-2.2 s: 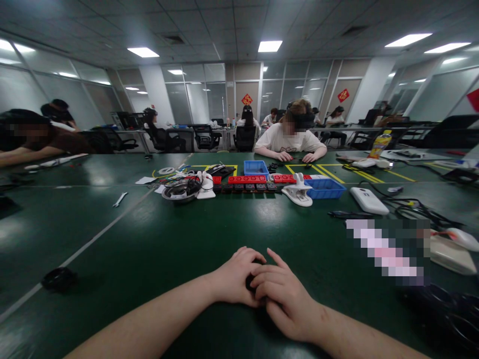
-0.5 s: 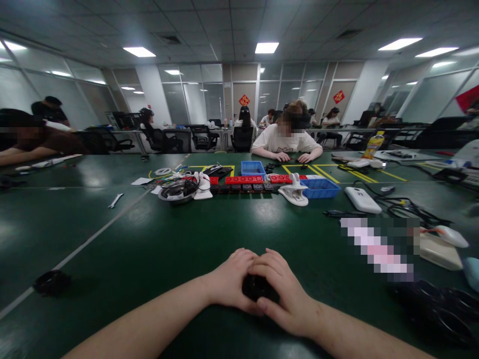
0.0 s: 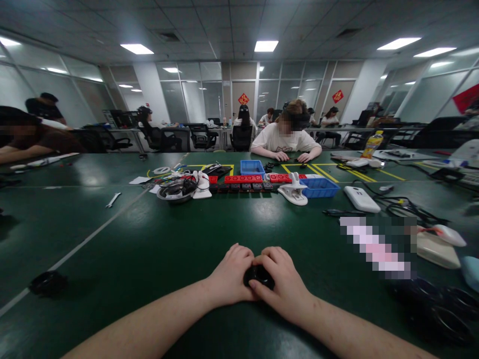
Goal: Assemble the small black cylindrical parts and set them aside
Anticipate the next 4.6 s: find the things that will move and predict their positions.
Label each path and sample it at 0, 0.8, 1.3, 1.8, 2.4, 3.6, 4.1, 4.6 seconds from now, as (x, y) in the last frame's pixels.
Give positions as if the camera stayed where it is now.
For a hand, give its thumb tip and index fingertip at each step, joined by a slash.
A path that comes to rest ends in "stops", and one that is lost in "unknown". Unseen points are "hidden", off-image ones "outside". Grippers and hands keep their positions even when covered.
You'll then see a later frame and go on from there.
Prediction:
black cylindrical part assembly: (258, 279) (257, 281) (259, 277) (253, 280) (260, 278) (248, 236) (252, 235) (248, 239)
left hand: (259, 295)/(257, 272) (260, 304)/(265, 261) (261, 293)/(257, 271) (256, 298)/(261, 278) (264, 315)/(265, 260) (251, 250)/(252, 225) (256, 250)/(247, 233) (253, 252)/(253, 236)
right hand: (256, 281)/(253, 268) (258, 293)/(248, 270) (254, 280)/(259, 269) (265, 292)/(247, 290) (253, 290)/(256, 264) (255, 228)/(248, 221) (247, 234)/(253, 227) (256, 238)/(246, 235)

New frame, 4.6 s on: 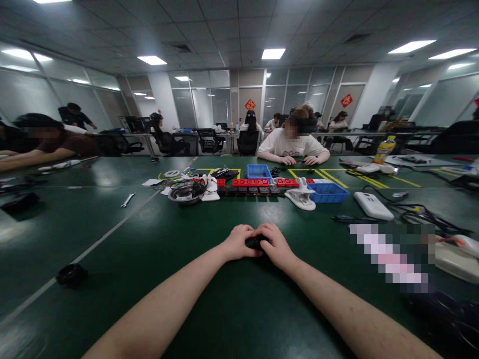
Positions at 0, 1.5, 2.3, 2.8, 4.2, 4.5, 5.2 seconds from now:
right hand: (264, 241)/(254, 238) (264, 244)/(257, 246) (255, 238)/(264, 234) (264, 243)/(253, 241) (262, 244)/(251, 244) (263, 250)/(254, 249) (254, 241)/(261, 236)

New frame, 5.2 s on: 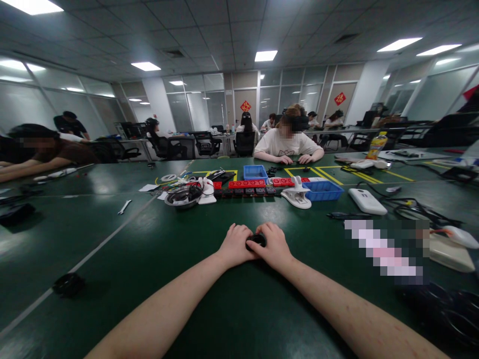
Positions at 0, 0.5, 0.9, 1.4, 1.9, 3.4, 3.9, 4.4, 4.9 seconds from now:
left hand: (259, 254)/(253, 242) (255, 256)/(258, 242) (257, 260)/(260, 239) (263, 261)/(254, 240) (256, 258)/(255, 242) (254, 259)/(258, 246) (262, 265)/(259, 235) (258, 256)/(256, 240) (255, 256)/(254, 247)
right hand: (250, 242)/(256, 236) (259, 245)/(248, 242) (258, 249)/(247, 244) (250, 241)/(255, 229) (254, 244)/(248, 237) (256, 251)/(251, 259) (249, 245)/(252, 232) (251, 242)/(253, 236) (259, 252)/(253, 252)

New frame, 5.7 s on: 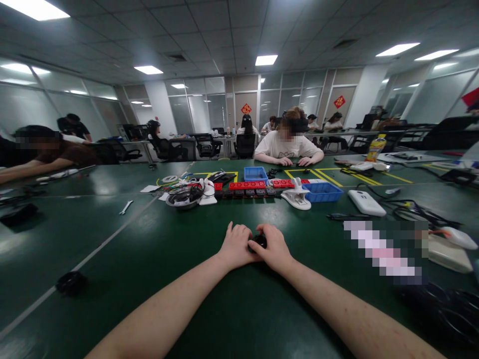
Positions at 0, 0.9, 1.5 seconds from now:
right hand: (250, 242)/(256, 232) (259, 248)/(250, 251) (251, 241)/(258, 236)

